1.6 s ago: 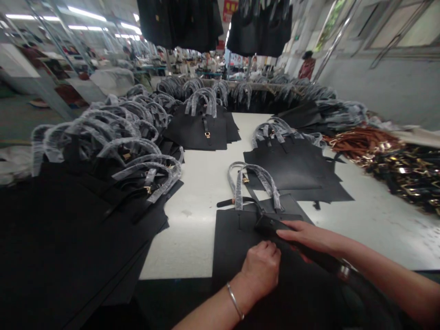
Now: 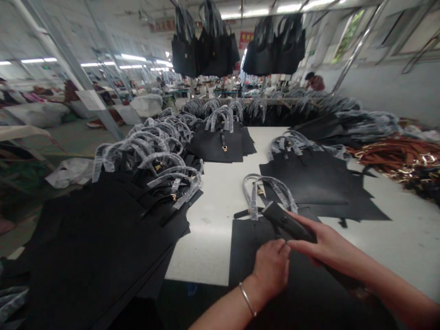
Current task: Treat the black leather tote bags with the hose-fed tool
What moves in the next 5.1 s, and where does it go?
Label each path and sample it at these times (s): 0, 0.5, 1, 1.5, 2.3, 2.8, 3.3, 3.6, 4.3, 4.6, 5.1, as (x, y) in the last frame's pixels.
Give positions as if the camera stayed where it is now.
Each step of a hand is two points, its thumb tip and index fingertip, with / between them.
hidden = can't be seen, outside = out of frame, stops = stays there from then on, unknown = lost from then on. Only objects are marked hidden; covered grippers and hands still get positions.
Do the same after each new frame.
black hose-fed nozzle tool: (296, 231) (326, 251) (354, 270) (352, 261) (334, 264) (330, 238) (312, 243) (335, 259) (310, 245) (288, 229) (346, 256)
black leather tote panel with plain tab: (282, 275) (271, 257) (222, 219) (225, 231) stops
left hand: (288, 262)/(288, 248) (266, 229)/(254, 212) (235, 184)/(232, 183) (326, 282)/(314, 248) (306, 283)/(295, 252) (313, 281)/(305, 254) (312, 280)/(305, 266) (315, 276)/(310, 274) (322, 278)/(321, 278) (322, 278)/(319, 277) (288, 233)/(287, 226)

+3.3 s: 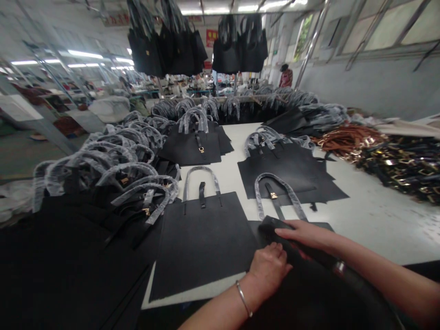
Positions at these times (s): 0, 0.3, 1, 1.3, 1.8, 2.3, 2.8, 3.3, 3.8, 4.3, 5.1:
black hose-fed nozzle tool: (289, 234) (309, 245) (287, 236) (267, 224) (318, 239) (312, 245) (316, 246) (320, 258) (322, 254) (331, 266) (326, 269)
left hand: (293, 269)/(286, 256) (295, 264)/(291, 263) (301, 264)/(301, 264) (302, 264)/(299, 264) (269, 227)/(267, 220) (282, 193)/(287, 192) (277, 200)/(273, 201) (294, 234)/(288, 235) (292, 242)/(284, 235) unknown
right hand: (272, 228)/(277, 234) (291, 234)/(296, 242) (276, 234)/(278, 238) (252, 217)/(255, 221) (306, 234)/(304, 225) (311, 248)/(308, 233) (313, 249)/(310, 233) (318, 259)/(304, 238) (321, 261)/(304, 240) (335, 278)/(321, 245) (326, 265)/(312, 248)

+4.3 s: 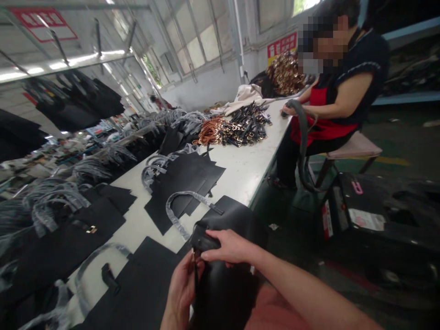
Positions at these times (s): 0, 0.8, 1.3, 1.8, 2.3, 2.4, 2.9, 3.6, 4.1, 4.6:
black hose-fed nozzle tool: (210, 244) (212, 247) (240, 230) (255, 224) (241, 222) (235, 227) (213, 228) (224, 210) (203, 223) (189, 250)
black leather tote panel with gold clasp: (223, 259) (223, 259) (228, 258) (129, 308) (199, 282) (204, 277) (209, 276) stops
right hand: (204, 256)/(206, 231) (203, 249)/(206, 237) (233, 237)/(238, 220) (249, 232)/(255, 217) (235, 231)/(240, 216) (228, 234)/(232, 220) (199, 232)/(212, 233) (208, 209)/(220, 213) (191, 225)/(204, 226) (176, 256)/(192, 253)

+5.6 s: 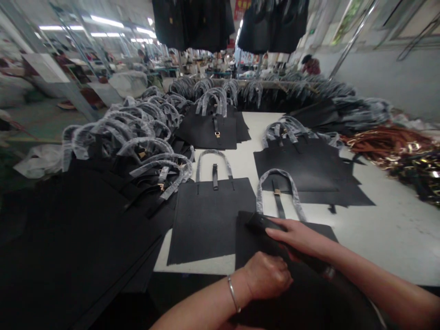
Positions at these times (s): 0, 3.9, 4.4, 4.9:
black hose-fed nozzle tool: (276, 232) hidden hidden (401, 275)
stack of black leather tote panels: (302, 169) (327, 149) (311, 177) (308, 217)
left hand: (292, 280)/(283, 279) (305, 149)/(311, 151) (303, 191)/(304, 193) (315, 244)/(315, 239)

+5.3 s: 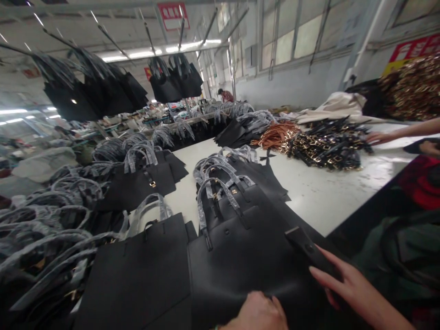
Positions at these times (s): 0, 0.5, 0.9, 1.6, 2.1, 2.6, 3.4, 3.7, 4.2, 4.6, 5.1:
black hose-fed nozzle tool: (313, 257) (288, 233) (287, 230) (270, 211) (259, 203) (272, 197) (301, 200) (361, 249) (282, 239) (262, 223) (266, 225)
stack of black leather tote panels: (247, 266) (238, 261) stops
left hand: (280, 321)/(276, 310) (272, 265)/(265, 239) (272, 266)/(265, 240) (270, 259)/(266, 241) (269, 258)/(263, 237) (271, 258)/(264, 237) (268, 252)/(263, 232) (262, 237)/(259, 220) (271, 262)/(269, 247) (274, 264)/(271, 249) (274, 263)/(271, 250)
right hand: (310, 265)/(310, 247) (267, 220)/(267, 219) (267, 215)/(272, 223) (251, 201)/(255, 203) (241, 196)/(247, 199) (258, 187)/(264, 192) (286, 194)/(292, 199) (338, 236)/(342, 241) (268, 237)/(267, 227) (247, 219)/(250, 221) (248, 228)/(251, 225)

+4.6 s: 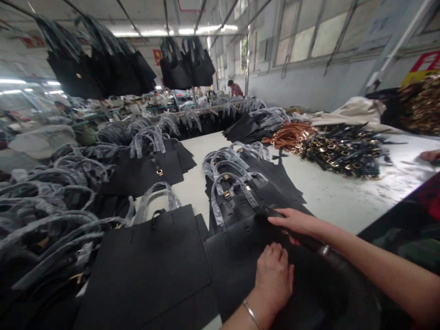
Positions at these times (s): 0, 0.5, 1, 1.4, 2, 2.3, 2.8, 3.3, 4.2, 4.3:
black hose-fed nozzle tool: (282, 224) (288, 226) (273, 237) (261, 234) (237, 236) (216, 239) (219, 220) (234, 224) (272, 238) (271, 237)
left hand: (293, 267)/(288, 251) (294, 266)/(289, 252) (294, 266)/(288, 260) (295, 265)/(288, 262) (296, 268)/(291, 267) (296, 270)/(293, 274) (295, 266)/(295, 269) (293, 272)/(294, 268) (229, 221)/(223, 221) (231, 225)/(225, 226)
right hand: (267, 218)/(268, 220) (268, 227)/(268, 225) (261, 243)/(258, 232) (249, 241)/(244, 230) (224, 241)/(228, 239) (204, 246)/(211, 244) (207, 226)/(212, 222) (226, 229)/(226, 214) (267, 245)/(270, 230) (267, 245)/(270, 230)

